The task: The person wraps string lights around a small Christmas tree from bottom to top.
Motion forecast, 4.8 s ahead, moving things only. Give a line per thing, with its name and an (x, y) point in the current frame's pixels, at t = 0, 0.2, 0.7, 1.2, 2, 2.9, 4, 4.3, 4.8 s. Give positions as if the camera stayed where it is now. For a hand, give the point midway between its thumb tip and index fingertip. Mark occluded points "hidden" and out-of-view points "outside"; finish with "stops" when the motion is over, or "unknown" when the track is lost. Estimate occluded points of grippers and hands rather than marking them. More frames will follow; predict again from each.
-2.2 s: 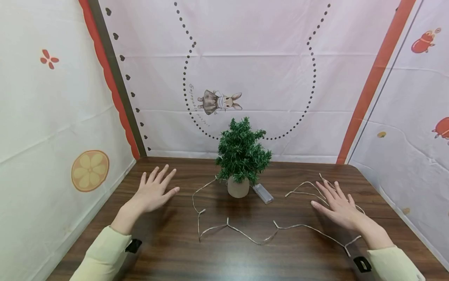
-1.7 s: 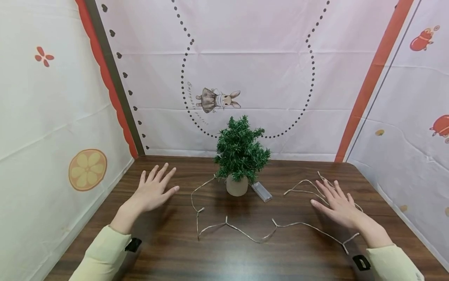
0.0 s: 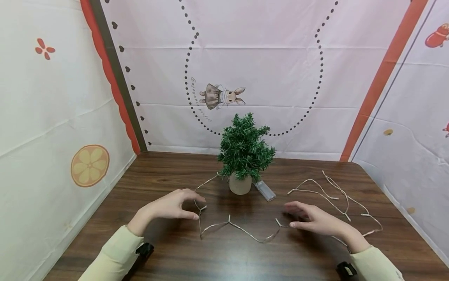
white string lights with battery box: (281, 226) (281, 226) (281, 226) (281, 229) (280, 218) (281, 201) (285, 189) (287, 185) (288, 175)
left hand: (199, 211) (200, 215) (204, 227) (204, 234) (201, 228) (202, 209) (199, 195) (198, 190) (197, 170)
right hand: (285, 215) (285, 218) (287, 226) (291, 231) (299, 217) (320, 199) (359, 187) (364, 183) (370, 178)

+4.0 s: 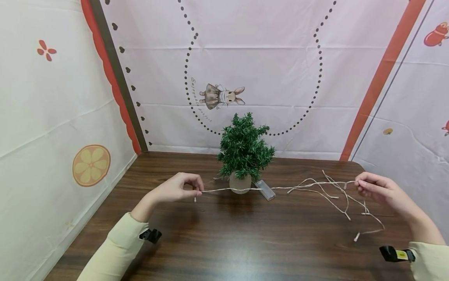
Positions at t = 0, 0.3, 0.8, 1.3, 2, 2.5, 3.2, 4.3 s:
white string lights with battery box: (284, 188) (286, 184) (287, 174) (289, 171) (292, 171) (293, 174) (294, 166) (293, 164)
left hand: (199, 194) (198, 189) (197, 170) (203, 158) (216, 155) (222, 156) (224, 156) (236, 153)
right hand: (358, 186) (363, 182) (368, 177) (368, 171) (368, 153) (367, 141) (368, 131) (363, 123)

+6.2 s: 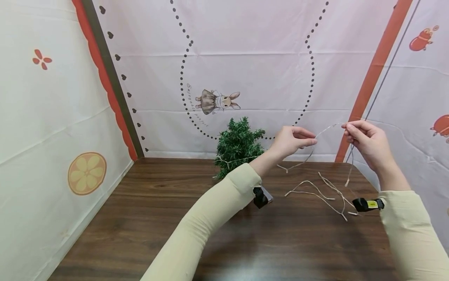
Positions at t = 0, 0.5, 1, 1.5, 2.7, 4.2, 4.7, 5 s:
white string lights with battery box: (296, 165) (297, 165) (297, 157) (294, 148) (285, 144) (290, 113) (285, 113) (281, 114)
left hand: (315, 140) (315, 140) (306, 129) (292, 122) (271, 107) (239, 103) (225, 109) (218, 113)
right hand: (345, 128) (344, 129) (341, 133) (352, 140) (377, 150) (353, 125) (338, 118) (331, 114)

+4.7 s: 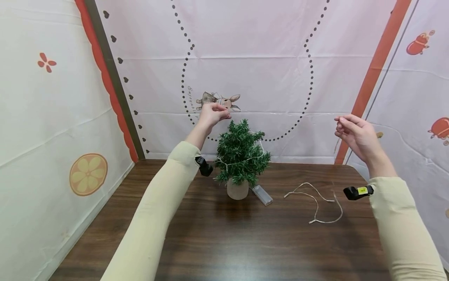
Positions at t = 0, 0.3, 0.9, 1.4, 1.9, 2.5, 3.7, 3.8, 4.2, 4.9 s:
white string lights with battery box: (284, 115) (281, 116) (274, 114) (272, 113) (269, 117) (266, 131) (266, 154) (266, 156) (268, 158) (271, 155)
left hand: (225, 111) (219, 115) (214, 118) (213, 117) (208, 122) (202, 131) (202, 149) (203, 150) (208, 153) (214, 155)
right hand: (336, 120) (329, 116) (321, 108) (318, 105) (315, 112) (313, 128) (313, 153) (315, 155) (323, 159) (328, 159)

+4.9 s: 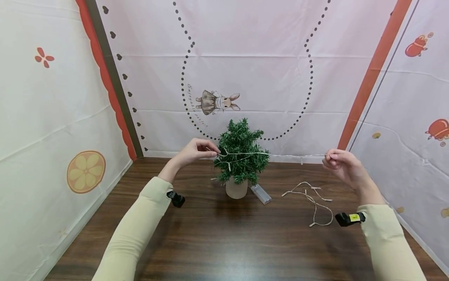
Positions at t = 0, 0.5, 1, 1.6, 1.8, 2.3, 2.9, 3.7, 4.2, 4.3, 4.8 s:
white string lights with battery box: (270, 155) (273, 154) (274, 153) (279, 153) (281, 153) (284, 155) (283, 150) (285, 134) (284, 126) (284, 124) (282, 119)
left hand: (214, 154) (211, 140) (247, 131) (295, 134) (302, 138) (308, 142) (302, 139) (282, 126) (279, 123) (278, 122) (272, 116)
right hand: (327, 159) (327, 148) (328, 144) (324, 143) (323, 143) (321, 143) (321, 147) (332, 151) (335, 154) (337, 155) (349, 158)

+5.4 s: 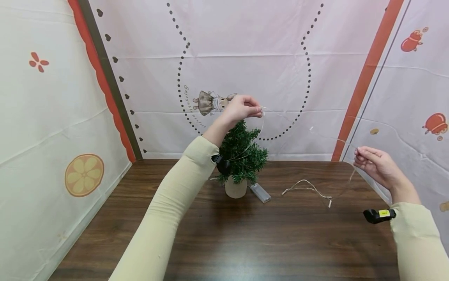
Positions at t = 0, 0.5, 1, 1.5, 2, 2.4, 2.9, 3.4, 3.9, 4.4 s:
white string lights with battery box: (275, 113) (275, 112) (276, 116) (270, 116) (264, 115) (259, 114) (259, 112) (255, 116) (252, 130) (253, 138)
left hand: (259, 109) (251, 107) (236, 108) (224, 113) (216, 116) (214, 118) (212, 118) (210, 122) (208, 128) (205, 132)
right hand: (357, 154) (352, 143) (337, 131) (321, 122) (310, 116) (305, 115) (304, 114) (302, 118) (299, 133) (297, 147)

